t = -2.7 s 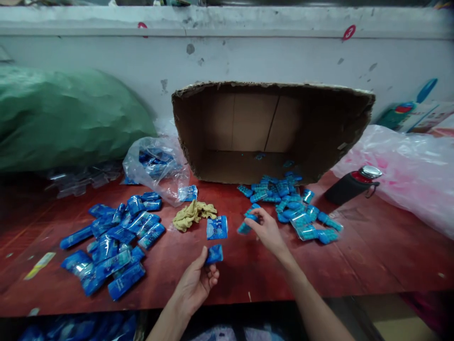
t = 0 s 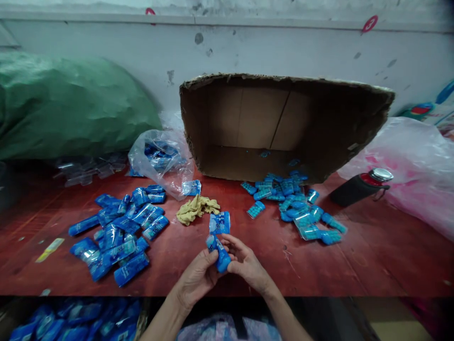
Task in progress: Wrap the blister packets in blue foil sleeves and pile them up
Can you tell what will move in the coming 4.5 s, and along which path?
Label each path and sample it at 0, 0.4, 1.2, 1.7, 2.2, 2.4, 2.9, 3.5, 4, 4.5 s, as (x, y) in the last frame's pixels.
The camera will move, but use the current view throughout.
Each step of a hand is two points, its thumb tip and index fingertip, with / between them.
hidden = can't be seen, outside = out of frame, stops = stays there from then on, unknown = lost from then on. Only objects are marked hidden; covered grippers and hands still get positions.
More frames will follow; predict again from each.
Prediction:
blue foil sleeve: (219, 254) (219, 254) (212, 250) (162, 225) stops
blue foil sleeve: hidden hidden (220, 222) (219, 222) (214, 237) (215, 241) (220, 241) (217, 243) (215, 237) (215, 236)
blister packet of turquoise beads: (255, 209) (255, 209) (255, 209) (255, 209) (255, 209) (255, 209) (255, 209) (243, 223) (238, 235) (235, 238)
left hand: (218, 250)/(224, 247) (222, 248)/(228, 248) (208, 245)/(216, 243) (205, 244)/(207, 241) (217, 233)/(218, 235) (218, 236)/(218, 237) (221, 237)/(220, 240) (212, 237)/(214, 245) (212, 234)/(214, 240) (210, 232)/(212, 239)
right hand: (224, 268)/(221, 235) (226, 265)/(223, 239) (223, 265)/(219, 243) (225, 225)/(223, 224) (225, 238)/(224, 223) (222, 237)/(222, 244) (228, 230)/(228, 245) (245, 219)/(248, 217) (242, 234)/(242, 230) (239, 239)/(239, 233)

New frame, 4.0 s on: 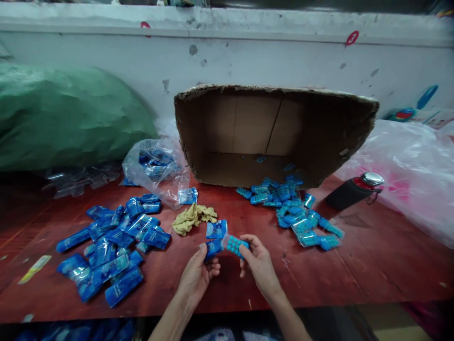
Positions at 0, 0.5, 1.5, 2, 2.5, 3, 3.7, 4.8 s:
blue foil sleeve: (213, 248) (212, 248) (214, 248) (212, 249) (218, 258) (220, 260) (169, 228) (169, 228)
blue foil sleeve: hidden hidden hidden hidden hidden (217, 230) (216, 229) (214, 241)
blister packet of turquoise beads: (236, 245) (233, 249) (228, 254) (222, 263) hidden hidden hidden hidden
left hand: (209, 245)/(211, 251) (207, 243)/(210, 250) (208, 241)/(210, 242) (212, 243)/(212, 244) (218, 255)/(225, 248) (220, 257)/(225, 258) (183, 243)/(189, 240) (217, 240)/(217, 241)
right hand: (240, 244)/(240, 239) (238, 250)/(237, 242) (226, 257)/(229, 248) (225, 265)/(223, 257) (224, 278)/(226, 238) (225, 273)/(219, 251) (225, 233)/(222, 227) (220, 239)/(220, 244)

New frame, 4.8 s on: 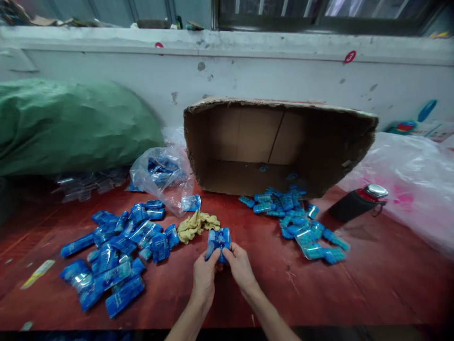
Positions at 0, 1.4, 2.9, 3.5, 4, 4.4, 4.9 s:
blue foil sleeve: (217, 250) (214, 249) (212, 256) stops
blister packet of turquoise beads: hidden (240, 240) (234, 260) (234, 262) (235, 265) (236, 261) (244, 261)
left hand: (221, 249)/(220, 251) (212, 250)/(213, 255) (211, 255)/(214, 259) (212, 254)/(214, 259) (213, 255)/(216, 261) (213, 255)/(216, 261) (212, 257)/(212, 262)
right hand: (223, 249)/(222, 254) (240, 245)/(237, 234) (237, 269)/(230, 257) (237, 270)/(235, 260) (238, 273)/(236, 261) (240, 268)/(240, 257) (244, 263)/(243, 250)

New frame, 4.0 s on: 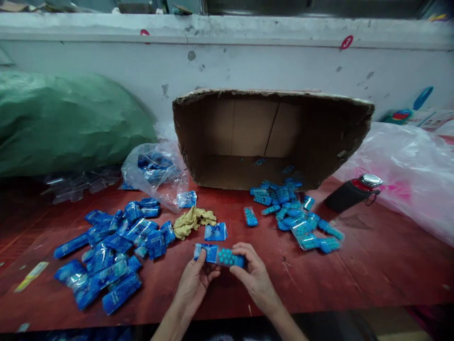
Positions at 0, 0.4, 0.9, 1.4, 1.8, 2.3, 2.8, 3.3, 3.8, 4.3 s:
blue foil sleeve: (206, 253) (207, 253) (208, 253) (220, 256) (219, 258) (214, 255) (214, 254) (215, 254) (214, 258) (219, 267)
blister packet of turquoise beads: (231, 259) (232, 255) (240, 254) (241, 252) (242, 251) (244, 249) (235, 258) (233, 264) (227, 267) hidden
left hand: (209, 250)/(212, 255) (209, 250)/(212, 255) (209, 252)/(209, 257) (216, 255)/(215, 258) (212, 251)/(212, 260) (207, 252)/(207, 260) (207, 250)/(208, 254) (210, 251)/(210, 252) (212, 252)/(212, 253) (218, 259)/(223, 252)
right hand: (234, 266)/(232, 255) (236, 261)/(236, 251) (241, 256)/(239, 244) (227, 252)/(226, 242) (234, 251)/(233, 240) (242, 250)/(241, 244) (235, 262)/(233, 251) (228, 267)/(226, 252) (230, 263)/(225, 254) (228, 288)/(228, 242)

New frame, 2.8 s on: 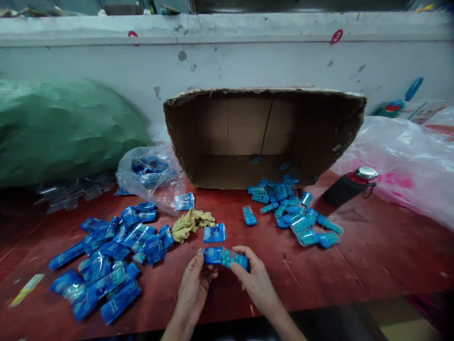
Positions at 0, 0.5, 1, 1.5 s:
blue foil sleeve: (213, 256) (214, 256) (214, 260) (219, 269)
blister packet of turquoise beads: (235, 260) (232, 265) (227, 268) hidden
left hand: (205, 253)/(207, 257) (209, 253)/(209, 255) (211, 254)/(211, 255) (218, 261)/(223, 254)
right hand: (234, 263)/(232, 252) (228, 268)/(226, 254) (229, 265)/(224, 255) (229, 290)/(227, 243)

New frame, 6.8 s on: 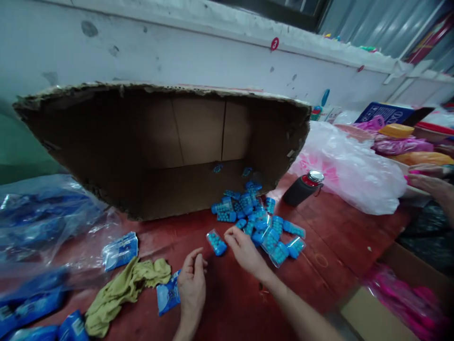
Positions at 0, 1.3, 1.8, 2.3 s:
blister packet of turquoise beads: (216, 242) (205, 300) (205, 309) (202, 300)
small blue packet cap: (221, 249) (208, 290) (213, 273) (207, 263)
left hand: (200, 254)/(202, 249) (211, 303)/(213, 301) (209, 312)/(210, 300) (208, 303)/(208, 293)
right hand: (227, 236)/(226, 241) (214, 288)/(211, 302) (214, 275)/(214, 277) (214, 262)/(210, 264)

